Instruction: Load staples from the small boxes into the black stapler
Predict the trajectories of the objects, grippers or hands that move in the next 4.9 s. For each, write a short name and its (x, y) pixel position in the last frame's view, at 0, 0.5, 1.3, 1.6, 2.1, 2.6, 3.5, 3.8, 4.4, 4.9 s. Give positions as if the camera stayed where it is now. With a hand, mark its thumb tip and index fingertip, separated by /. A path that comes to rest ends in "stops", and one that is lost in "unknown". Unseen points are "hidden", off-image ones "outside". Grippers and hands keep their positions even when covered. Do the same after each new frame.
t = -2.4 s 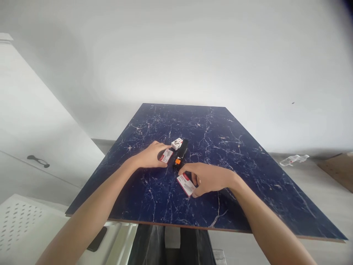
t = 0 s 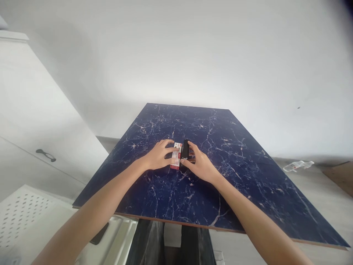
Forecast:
black stapler with orange button: (185, 152) (185, 151) (207, 144) (261, 140) (274, 147) (274, 147) (274, 147) (274, 147) (264, 141) (254, 142)
red and white staple box: (175, 158) (176, 157) (195, 153) (245, 149) (260, 154) (260, 154) (260, 154) (260, 154) (252, 148) (247, 153)
red and white staple box: (174, 166) (176, 166) hidden hidden (259, 160) (259, 160) (259, 160) (259, 160) (251, 159) (245, 158)
small white patterned box: (178, 146) (178, 147) (194, 144) (243, 140) (253, 145) (253, 145) (253, 145) (253, 145) (250, 143) (239, 144)
left hand: (177, 161)/(180, 149) (178, 172)/(180, 142) (196, 165)/(196, 138) (250, 161)/(242, 135) (230, 152)/(226, 138) (187, 161)/(192, 152) (188, 160)/(191, 150) (184, 155)/(186, 146) (173, 150)/(174, 144) (174, 151)/(176, 146)
right hand: (183, 159)/(187, 141) (183, 163)/(186, 141) (202, 153)/(204, 136) (250, 147)/(250, 139) (272, 138)/(279, 132) (186, 157)/(182, 146) (189, 159)/(186, 143) (231, 137)/(234, 127) (247, 149)/(267, 137) (250, 145)/(251, 144)

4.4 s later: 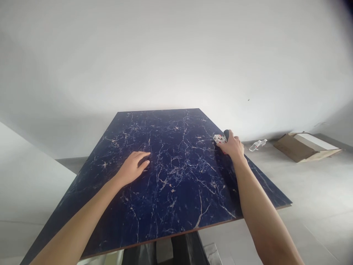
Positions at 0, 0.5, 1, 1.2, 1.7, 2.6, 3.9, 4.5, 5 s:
black stapler with orange button: (227, 135) (220, 137) (166, 144) (146, 147) (115, 155) stops
red and white staple box: (220, 143) (217, 148) (161, 155) (143, 160) (110, 160) (100, 138) (132, 146) (127, 148) (128, 146)
red and white staple box: (220, 153) (217, 153) (162, 161) (143, 167) (131, 165) (108, 163) stops
small white patterned box: (218, 138) (211, 140) (160, 145) (141, 148) (116, 147) stops
left hand: (149, 161)/(151, 154) (150, 162)/(153, 155) (152, 172)/(149, 149) (145, 172)/(144, 150) (116, 169)/(123, 151) (104, 146)/(105, 136) (128, 147)/(127, 141) (122, 145)/(122, 140) (123, 145)/(123, 140)
right hand: (217, 143)/(230, 131) (219, 140)/(220, 139) (165, 147)/(169, 142) (145, 151)/(150, 145) (122, 151)/(124, 151) (131, 147)/(131, 143) (144, 144)/(141, 141) (139, 153)/(137, 152) (143, 146)/(142, 145)

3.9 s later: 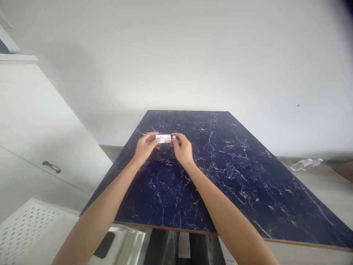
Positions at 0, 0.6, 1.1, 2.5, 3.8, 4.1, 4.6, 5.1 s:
left hand: (160, 139)/(159, 134) (155, 136)/(155, 132) (156, 136)/(156, 133) (158, 137)/(157, 134) (137, 143)/(134, 144) (156, 147)/(151, 140) (190, 176)/(195, 163) (197, 191)/(199, 187)
right hand: (174, 138)/(171, 135) (168, 146)/(166, 145) (173, 141)/(171, 140) (176, 136)/(176, 139) (166, 149)/(164, 144) (172, 143)/(170, 140) (184, 174)/(178, 152) (185, 182)/(177, 164)

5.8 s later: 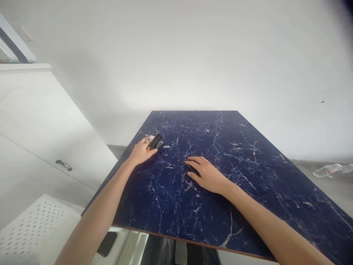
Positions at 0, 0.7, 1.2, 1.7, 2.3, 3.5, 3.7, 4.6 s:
red and white staple box: hidden (139, 149) (152, 135) (161, 141) (171, 149) (172, 146) (172, 146) hidden
silver strip of staples: (167, 146) (166, 145) hidden hidden (184, 141) hidden hidden hidden
left hand: (157, 149)/(156, 142) (138, 149)/(138, 145) (147, 139)/(150, 132) (156, 142)/(157, 139) (168, 149)/(168, 147) (166, 148)/(168, 144) (166, 147)/(169, 144) (156, 145)/(152, 135)
right hand: (189, 172)/(184, 162) (167, 144)/(166, 143) (153, 133)/(156, 139) (171, 138)/(172, 141) (184, 140)/(184, 138) (181, 143)/(180, 143) (180, 144)/(179, 144) (178, 159)/(174, 158)

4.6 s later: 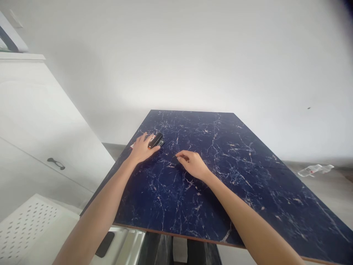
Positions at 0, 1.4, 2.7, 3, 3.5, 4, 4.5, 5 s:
red and white staple box: hidden hidden hidden hidden (138, 143) (137, 138) (176, 151) (176, 151)
left hand: (157, 144)/(153, 134) (155, 150)/(153, 136) (153, 148)/(150, 140) (138, 142)/(141, 136) (139, 150)/(141, 148) (131, 137)/(134, 141) (171, 153)/(171, 143) (169, 153)/(170, 147)
right hand: (180, 158)/(175, 157) (165, 143)/(160, 141) (164, 146)/(164, 144) (156, 154)/(153, 152) (161, 154)/(158, 152) (176, 155)/(176, 154) (179, 153)/(176, 152) (180, 152)/(176, 150)

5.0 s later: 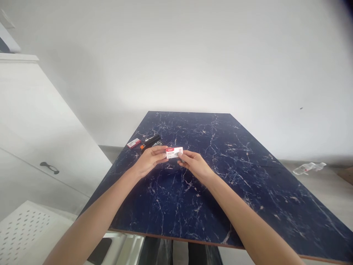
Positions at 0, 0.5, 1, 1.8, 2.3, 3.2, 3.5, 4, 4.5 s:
black stapler with orange button: (151, 142) (151, 142) (151, 142) (151, 142) (151, 142) (151, 142) (152, 142) (188, 166) (190, 166)
red and white staple box: (174, 152) (171, 152) (170, 149) (174, 153) (174, 151) (135, 143) (143, 145) (158, 150) (177, 155)
silver strip of staples: hidden hidden (187, 147) hidden hidden hidden hidden hidden (201, 166)
left hand: (168, 155)/(168, 148) (164, 150)/(166, 146) (166, 149)/(164, 148) (169, 153)/(167, 151) (168, 150)/(168, 149) (137, 141)/(136, 140) (155, 147)/(154, 138) (186, 175)/(190, 156) (174, 159)/(176, 147)
right hand: (178, 154)/(174, 151) (179, 155)/(177, 150) (188, 147)/(189, 144) (185, 148)/(183, 148) (184, 149)/(184, 146) (175, 162)/(172, 161) (177, 161)/(173, 160) (202, 159)/(197, 152) (207, 168)/(205, 167)

